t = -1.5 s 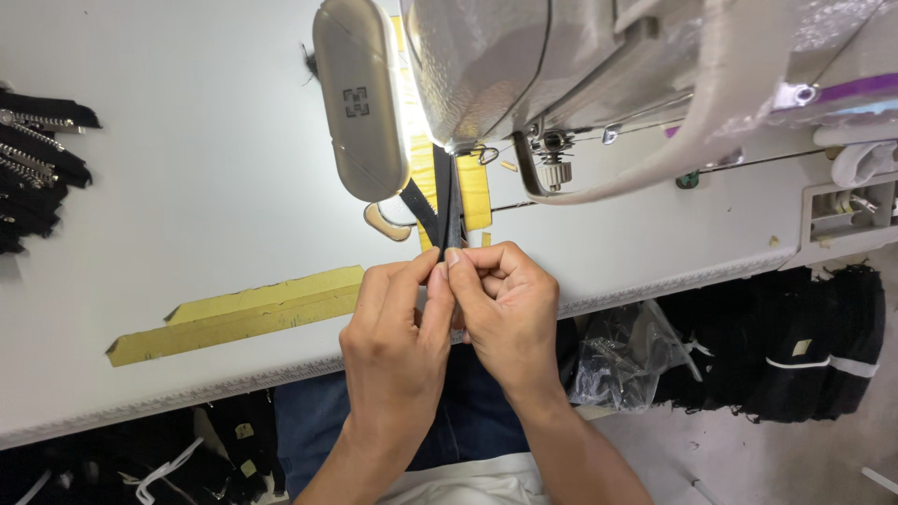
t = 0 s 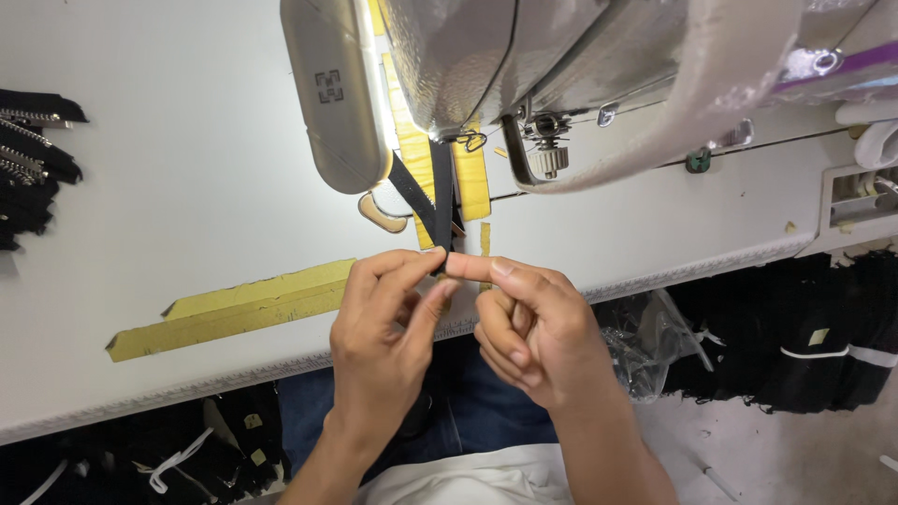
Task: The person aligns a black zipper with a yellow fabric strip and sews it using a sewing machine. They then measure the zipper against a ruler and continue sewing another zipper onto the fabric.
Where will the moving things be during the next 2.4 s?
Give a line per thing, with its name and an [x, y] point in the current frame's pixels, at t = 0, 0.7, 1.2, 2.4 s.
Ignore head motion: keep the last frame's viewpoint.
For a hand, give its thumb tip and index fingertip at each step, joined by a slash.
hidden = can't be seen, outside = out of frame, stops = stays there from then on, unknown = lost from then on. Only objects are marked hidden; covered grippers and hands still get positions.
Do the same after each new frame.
left hand: [445, 287]/[441, 255] [395, 260]/[402, 248] [389, 257]/[393, 242] [402, 141]/[433, 132]
right hand: [497, 271]/[440, 262] [469, 274]/[458, 239] [451, 252]/[451, 224] [470, 230]/[430, 219]

